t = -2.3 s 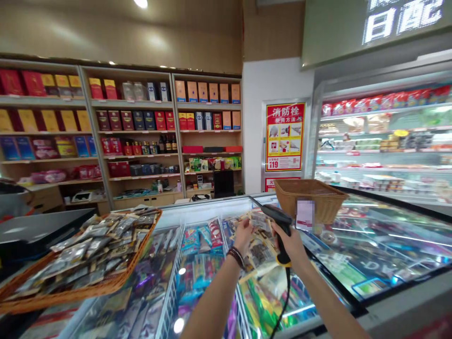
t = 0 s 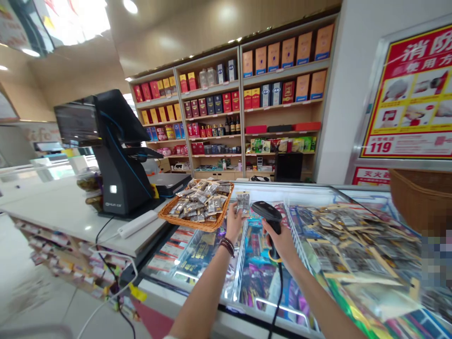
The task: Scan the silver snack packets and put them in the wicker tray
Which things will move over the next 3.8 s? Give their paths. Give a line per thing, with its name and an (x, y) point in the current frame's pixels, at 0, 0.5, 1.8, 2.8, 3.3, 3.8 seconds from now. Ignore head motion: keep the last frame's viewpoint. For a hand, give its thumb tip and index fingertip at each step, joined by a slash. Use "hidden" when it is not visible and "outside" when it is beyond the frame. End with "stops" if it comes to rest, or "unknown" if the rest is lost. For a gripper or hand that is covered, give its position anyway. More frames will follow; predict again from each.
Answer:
black handheld barcode scanner: (268, 214) (264, 218) (380, 218) (274, 209) (249, 214) (254, 214)
silver snack packet: (243, 202) (242, 210) (312, 201) hidden hidden hidden
silver snack packet: hidden hidden hidden hidden (214, 205) (225, 197)
left hand: (243, 208)/(239, 204) (244, 216)/(240, 213) (309, 208)/(302, 202) (219, 204)/(223, 199) (213, 211)/(207, 204) (220, 205)/(220, 203)
right hand: (262, 220)/(266, 228) (258, 225)/(264, 236) (366, 219)/(372, 233) (267, 215)/(273, 222) (244, 222)/(250, 230) (247, 222)/(253, 229)

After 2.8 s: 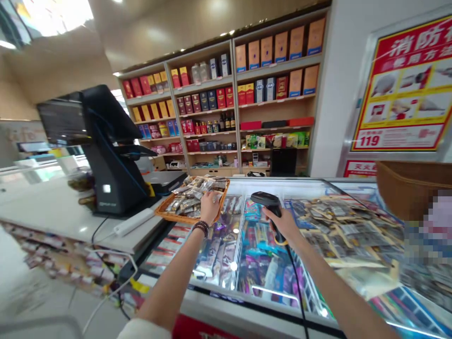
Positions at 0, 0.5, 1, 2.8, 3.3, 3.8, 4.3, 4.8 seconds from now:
black handheld barcode scanner: (268, 202) (245, 208) (249, 208) (263, 209) (300, 210) (349, 211) (259, 199) (252, 206)
silver snack packet: hidden (210, 201) (221, 193) (241, 203) hidden hidden hidden hidden
left hand: (216, 199)/(219, 195) (210, 206)/(204, 200) (216, 200)/(216, 199) (247, 211)/(242, 212) unknown
right hand: (262, 208)/(268, 215) (239, 215)/(245, 223) (242, 215)/(249, 222) (257, 214)/(264, 224) unknown

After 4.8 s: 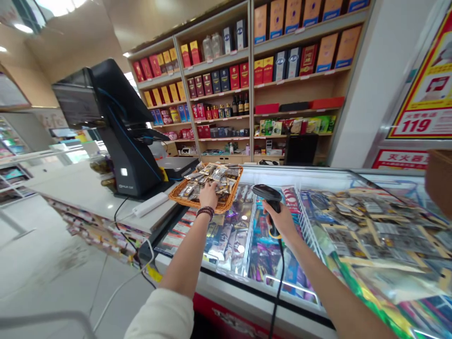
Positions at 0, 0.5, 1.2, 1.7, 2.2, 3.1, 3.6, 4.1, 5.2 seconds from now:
black handheld barcode scanner: (269, 196) (267, 196) (281, 192) (280, 195) (270, 200) (275, 196) (376, 195) outside (265, 198)
silver snack packet: hidden (229, 193) (250, 184) (253, 189) (249, 187) (249, 188) hidden hidden hidden
left hand: (216, 194)/(217, 185) (230, 193)/(232, 188) (253, 189)/(250, 184) (257, 199)/(246, 186) (252, 195)/(244, 191) (252, 197)/(245, 193) unknown
right hand: (261, 201)/(267, 209) (261, 202)/(265, 209) (272, 197)/(276, 206) (272, 200)/(277, 209) (264, 208)/(271, 216) (269, 203)/(276, 213) (360, 196)/(362, 210) outside (259, 205)/(264, 214)

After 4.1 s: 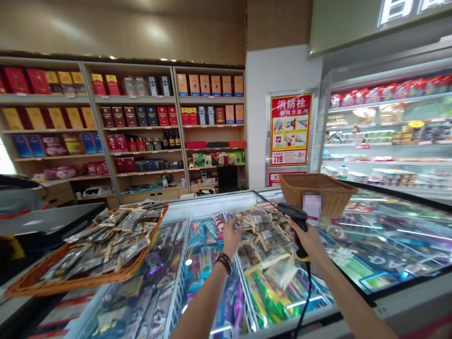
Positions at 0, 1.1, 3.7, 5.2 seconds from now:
black handheld barcode scanner: (295, 217) (183, 239) (278, 216) (185, 236)
left hand: (239, 228)/(238, 219) (136, 249)/(131, 244) (230, 224)/(236, 218) (126, 251)/(132, 244)
right hand: (285, 218)/(292, 229) (174, 250)/(182, 258) (265, 220)/(272, 228) (177, 246)/(184, 252)

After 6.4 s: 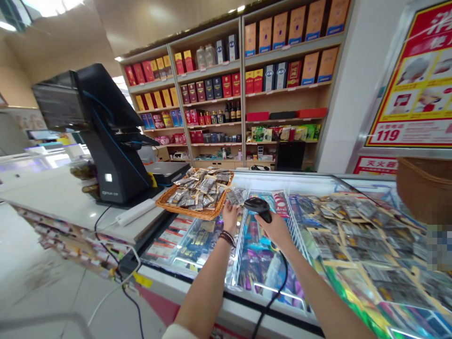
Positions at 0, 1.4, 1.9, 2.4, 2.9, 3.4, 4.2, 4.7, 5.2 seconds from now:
black handheld barcode scanner: (259, 207) (401, 209) (357, 207) (259, 195) (260, 199) (259, 200) (282, 210) (278, 212) (286, 209)
silver snack packet: (235, 197) (332, 194) hidden hidden hidden hidden hidden hidden hidden
silver snack packet: hidden hidden hidden hidden (208, 183) (221, 183) (251, 194) stops
left hand: (236, 203)/(234, 197) (321, 200)/(317, 195) (286, 204)/(295, 200) (208, 192)/(210, 185) (211, 195)/(203, 186) (221, 189)/(220, 187) (254, 201)/(252, 207) (251, 201)/(251, 203) (254, 203)/(253, 203)
right hand: (255, 214)/(261, 223) (382, 211)/(390, 225) (345, 211)/(351, 223) (252, 201)/(258, 207) (253, 203)/(258, 209) (252, 206)/(258, 214) (277, 216)/(285, 228) (276, 219)/(283, 231) (280, 215)/(287, 224)

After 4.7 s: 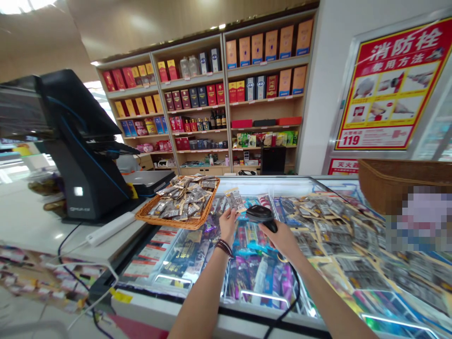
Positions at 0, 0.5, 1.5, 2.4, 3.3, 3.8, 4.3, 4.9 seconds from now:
black handheld barcode scanner: (261, 216) (268, 212) (325, 209) (246, 207) (255, 206) (256, 204) (253, 208) (248, 211)
silver snack packet: hidden hidden hidden hidden (214, 187) (226, 202) (223, 203) (221, 203)
left hand: (236, 207)/(237, 209) (239, 208)/(238, 208) (288, 206)/(290, 201) (180, 213)/(181, 208) (210, 185)/(213, 192) (216, 198)/(217, 204) (214, 207)/(217, 209) (214, 208)/(217, 207)
right hand: (259, 223)/(267, 234) (262, 218)/(270, 227) (315, 213)/(322, 226) (240, 214)/(247, 220) (249, 211)/(254, 221) (250, 210)/(255, 221) (249, 216)/(255, 224) (247, 220)/(251, 226)

